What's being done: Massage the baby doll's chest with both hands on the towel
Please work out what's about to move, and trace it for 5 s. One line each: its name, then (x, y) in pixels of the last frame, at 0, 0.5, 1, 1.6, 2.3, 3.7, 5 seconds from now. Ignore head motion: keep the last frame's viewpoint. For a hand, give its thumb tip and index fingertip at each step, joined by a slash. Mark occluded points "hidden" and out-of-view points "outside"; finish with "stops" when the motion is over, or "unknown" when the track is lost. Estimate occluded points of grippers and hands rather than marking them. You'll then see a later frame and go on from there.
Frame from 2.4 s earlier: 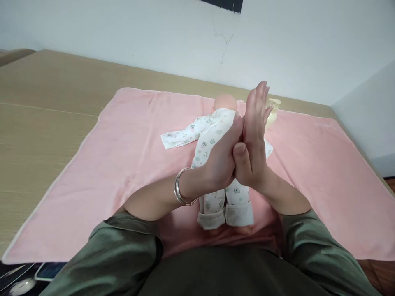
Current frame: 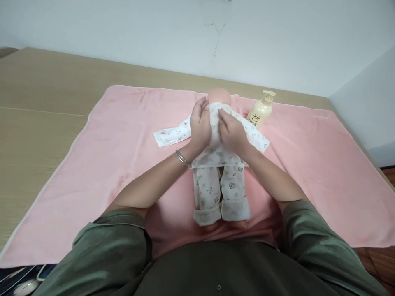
left hand: (207, 107)/(209, 98) (207, 120)/(210, 109) (209, 120)/(213, 112) (211, 119)/(213, 111) (214, 118)/(214, 110) (215, 121)/(214, 110) (214, 122)/(211, 112)
right hand: (222, 121)/(216, 109) (217, 126)/(222, 113) (219, 125)/(220, 113) (217, 127)/(218, 114) (218, 126)/(223, 115) stops

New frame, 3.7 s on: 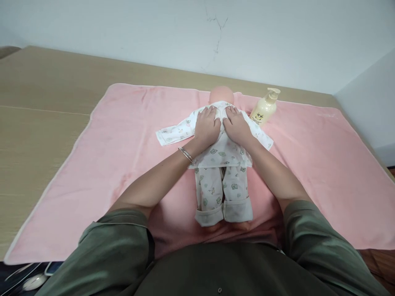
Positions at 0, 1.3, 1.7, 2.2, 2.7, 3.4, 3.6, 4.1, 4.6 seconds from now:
left hand: (217, 119)/(217, 108) (216, 120)/(213, 110) (214, 118)/(215, 111) (214, 118)/(216, 108) (212, 118)/(214, 109) (212, 118)/(215, 109) (213, 118)/(215, 110) (212, 118)/(214, 109) (222, 99)/(229, 96)
right hand: (225, 119)/(226, 108) (225, 122)/(225, 111) (222, 125)/(225, 112) (222, 126)/(223, 115) (228, 111)/(227, 99) (221, 119)/(218, 108) (222, 117)/(220, 104) (217, 121)/(216, 111) (249, 121)/(240, 111)

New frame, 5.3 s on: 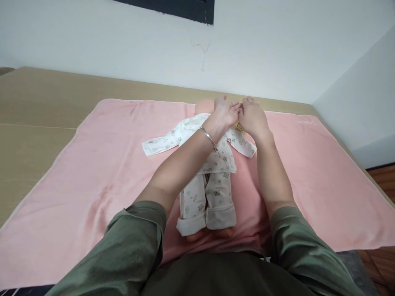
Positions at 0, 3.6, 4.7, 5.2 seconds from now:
left hand: (226, 95)/(237, 99) (185, 136)/(213, 115) (199, 128)/(202, 120) (201, 127)/(203, 120)
right hand: (243, 109)/(240, 102) (183, 194)/(173, 112) (205, 132)/(206, 122) (204, 132)/(202, 122)

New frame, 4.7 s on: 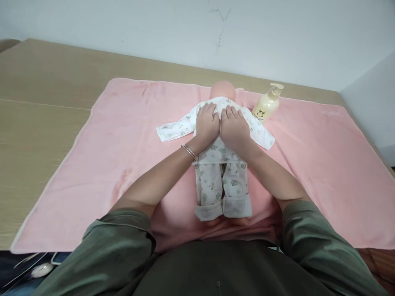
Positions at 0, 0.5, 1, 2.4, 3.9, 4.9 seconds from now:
left hand: (215, 114)/(219, 105) (218, 113)/(219, 105) (217, 112)/(216, 104) (221, 116)/(213, 115) (213, 115)/(216, 106) (242, 89)/(251, 88)
right hand: (222, 118)/(222, 107) (221, 118)/(218, 107) (223, 117)/(227, 108) (225, 112)/(232, 106) (223, 114)/(220, 101) (277, 83)/(275, 70)

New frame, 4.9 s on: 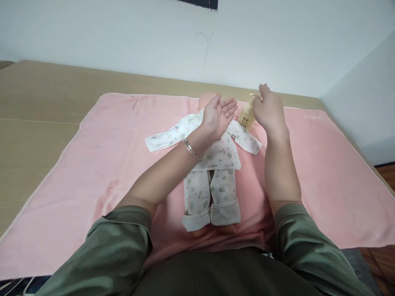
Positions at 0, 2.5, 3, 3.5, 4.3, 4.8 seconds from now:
left hand: (224, 99)/(234, 98) (206, 125)/(221, 97) unknown

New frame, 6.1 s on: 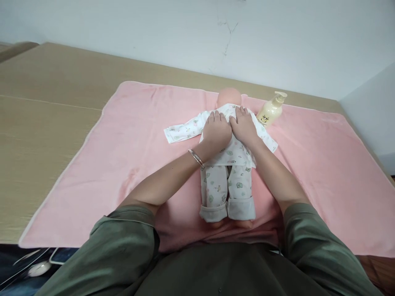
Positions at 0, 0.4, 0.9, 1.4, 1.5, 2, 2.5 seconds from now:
right hand: (232, 117)/(236, 108) (232, 117)/(232, 117) (232, 122)/(233, 123) (232, 116)/(233, 113) (232, 116)/(232, 114) (233, 115)/(231, 116) (234, 120)/(229, 123)

